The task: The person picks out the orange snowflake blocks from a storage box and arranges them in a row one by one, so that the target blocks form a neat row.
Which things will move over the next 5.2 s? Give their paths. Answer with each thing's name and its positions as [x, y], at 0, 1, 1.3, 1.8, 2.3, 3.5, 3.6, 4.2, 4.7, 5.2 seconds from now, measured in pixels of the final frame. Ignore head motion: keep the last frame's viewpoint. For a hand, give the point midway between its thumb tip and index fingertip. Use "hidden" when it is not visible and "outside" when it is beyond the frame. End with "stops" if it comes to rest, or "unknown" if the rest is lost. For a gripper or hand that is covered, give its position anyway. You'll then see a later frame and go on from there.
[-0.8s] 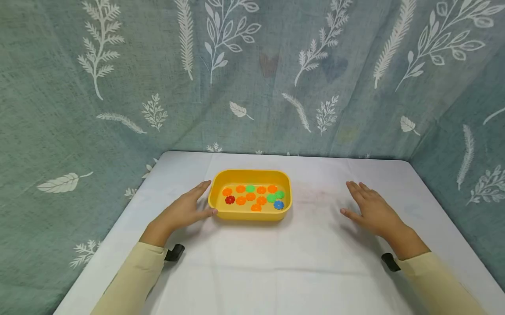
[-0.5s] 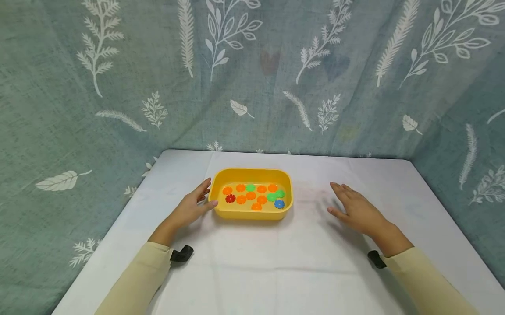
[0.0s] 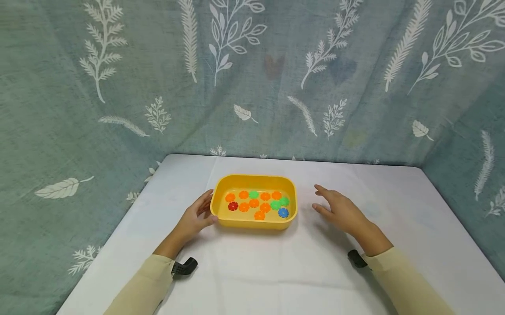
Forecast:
orange snowflake block: [260, 215] [260, 215] [260, 215] [259, 216] [258, 216] [260, 206] [263, 202] [266, 193] [281, 188] [300, 182]
right hand: [303, 194] [254, 207] [250, 213] [249, 217] [247, 217] [250, 207] [251, 205] [256, 192] [272, 186] [290, 181]

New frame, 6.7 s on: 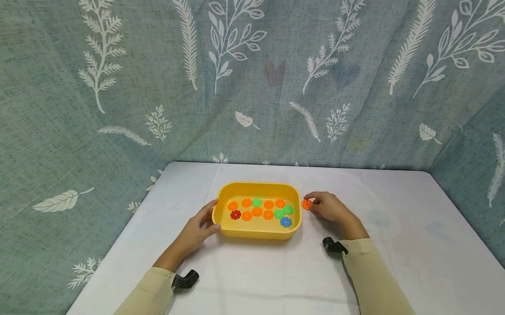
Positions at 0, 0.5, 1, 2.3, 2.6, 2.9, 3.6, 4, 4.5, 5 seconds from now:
orange snowflake block: [280, 203] [280, 203] [280, 203] [280, 203] [278, 204] [276, 204] [271, 205] [270, 206] [266, 204] [265, 201]
right hand: [297, 203] [297, 204] [298, 202] [272, 194] [260, 198] [258, 205] [260, 202] [260, 203] [254, 206] [251, 203]

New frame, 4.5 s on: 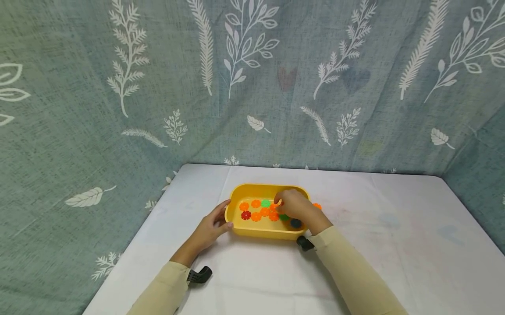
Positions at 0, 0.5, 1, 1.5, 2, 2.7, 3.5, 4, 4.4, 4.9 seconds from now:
orange snowflake block: [277, 205] [276, 202] [278, 199] [289, 195] [303, 194] [319, 200] [325, 204] [328, 206] stops
right hand: [265, 206] [262, 203] [265, 202] [276, 197] [290, 193] [307, 200] [313, 203] [315, 207] stops

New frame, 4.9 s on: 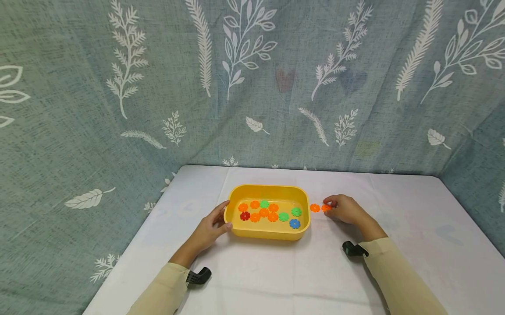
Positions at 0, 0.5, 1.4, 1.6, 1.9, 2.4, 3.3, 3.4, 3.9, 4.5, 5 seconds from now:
orange snowflake block: [273, 217] [273, 217] [273, 217] [273, 217] [273, 217] [273, 217] [273, 217] [272, 216] [273, 207] [280, 202] [292, 197]
right hand: [314, 209] [314, 208] [285, 195] [277, 197] [265, 202] [260, 209] [263, 216] [262, 215] [260, 209] [267, 205] [280, 198]

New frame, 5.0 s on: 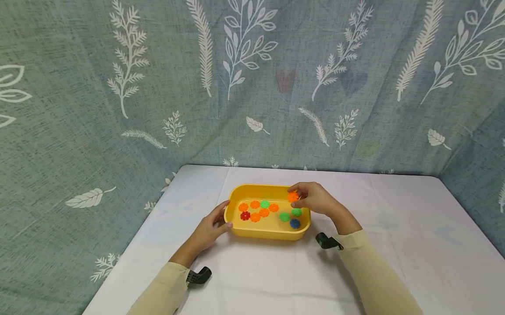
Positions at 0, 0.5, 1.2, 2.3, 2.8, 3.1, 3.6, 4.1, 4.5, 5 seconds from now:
orange snowflake block: [293, 197] [304, 197] [321, 202] [336, 203] [339, 207] stops
right hand: [280, 198] [290, 198] [309, 202] [324, 204] [325, 209] [325, 211] [325, 210] [322, 204] [302, 197] [279, 200]

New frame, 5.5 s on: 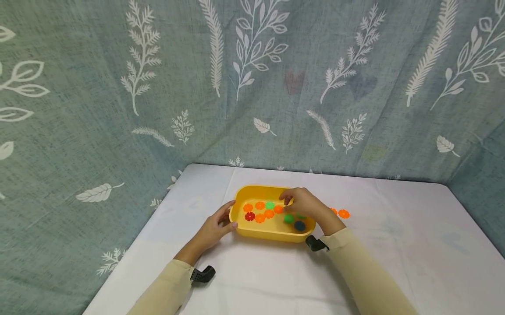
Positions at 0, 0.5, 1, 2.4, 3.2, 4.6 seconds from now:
orange snowflake block: [279, 209] [279, 209] [279, 208] [280, 203] [287, 199] [331, 200]
right hand: [271, 204] [265, 206] [267, 209] [267, 205] [274, 201] [320, 200]

